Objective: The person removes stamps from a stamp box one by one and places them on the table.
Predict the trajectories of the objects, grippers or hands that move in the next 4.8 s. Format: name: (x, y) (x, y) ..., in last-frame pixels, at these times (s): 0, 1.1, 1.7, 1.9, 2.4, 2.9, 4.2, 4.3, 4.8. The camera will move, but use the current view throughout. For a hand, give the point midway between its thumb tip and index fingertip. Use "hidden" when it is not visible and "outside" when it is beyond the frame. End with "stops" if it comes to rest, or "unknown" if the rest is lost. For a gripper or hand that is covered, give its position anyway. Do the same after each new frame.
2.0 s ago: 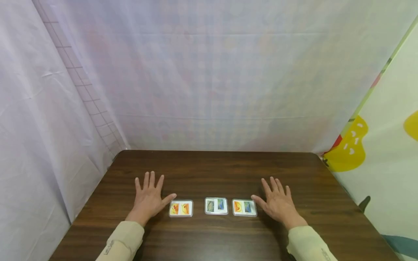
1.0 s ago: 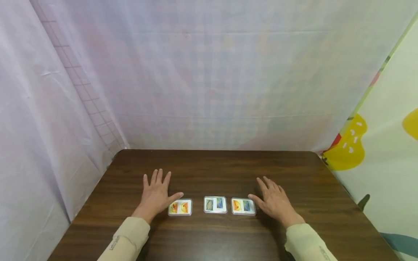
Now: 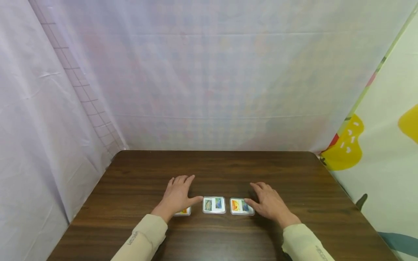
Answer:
left hand: (205, 185) (234, 195) (239, 201) (238, 202) stops
right hand: (253, 189) (249, 197) (246, 200) stops

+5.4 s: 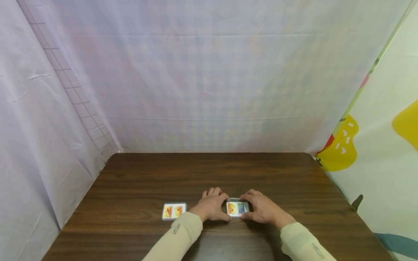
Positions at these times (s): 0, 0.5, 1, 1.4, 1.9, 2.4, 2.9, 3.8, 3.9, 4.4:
clear plastic box lid: (238, 207) (245, 204) (252, 202) (258, 200) (260, 197) (261, 196) stops
right hand: (246, 204) (250, 202) (257, 200) (263, 198) (265, 195) (267, 194) (267, 192) (261, 191) (259, 191) (253, 193)

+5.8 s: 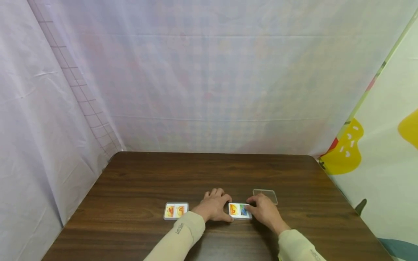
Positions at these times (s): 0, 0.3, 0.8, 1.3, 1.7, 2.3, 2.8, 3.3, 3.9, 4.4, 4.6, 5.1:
blue-green postage stamp: (244, 210) (244, 209) (245, 208) (244, 209) (244, 209) (245, 207) (245, 210) (248, 219) (249, 228) stops
right hand: (251, 203) (251, 203) (251, 202) (251, 202) (251, 201) (253, 201) (254, 205) (256, 212) (255, 218) (255, 219) (255, 218) (253, 215)

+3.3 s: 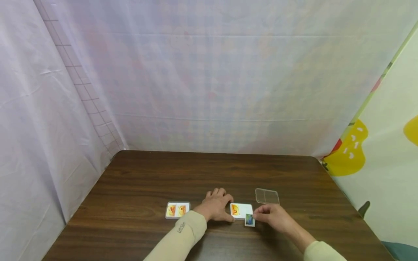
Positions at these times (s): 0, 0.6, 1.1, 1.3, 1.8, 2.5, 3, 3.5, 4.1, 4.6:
blue-green postage stamp: (250, 220) (250, 228) stops
right hand: (258, 213) (257, 219) (256, 219) (256, 219) (254, 216) (251, 203) (248, 199) (245, 201) stops

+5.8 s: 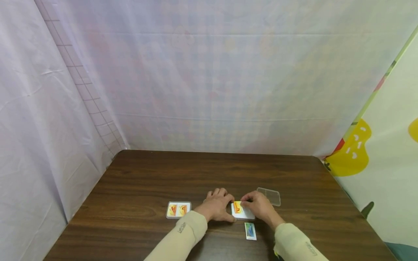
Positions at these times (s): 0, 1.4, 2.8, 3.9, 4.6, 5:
orange-yellow postage stamp: (238, 207) (238, 213) (239, 229) stops
right hand: (247, 201) (247, 207) (247, 221) (254, 209) (267, 198) (274, 195)

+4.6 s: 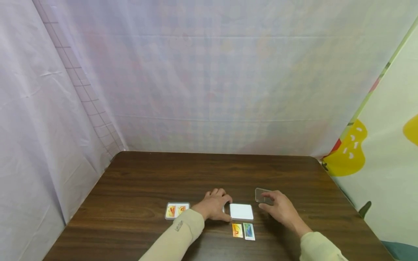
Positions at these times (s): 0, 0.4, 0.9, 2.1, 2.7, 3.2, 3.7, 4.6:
clear plastic box lid: (266, 196) (267, 196) (267, 197) (265, 196) (259, 197) (249, 199) (242, 203) (241, 208)
left hand: (237, 209) (237, 209) (237, 209) (237, 207) (240, 199) (242, 197) (242, 199) (240, 205)
right hand: (265, 198) (273, 195) (275, 195) (272, 195) (266, 195) (256, 197) (250, 200) (249, 205)

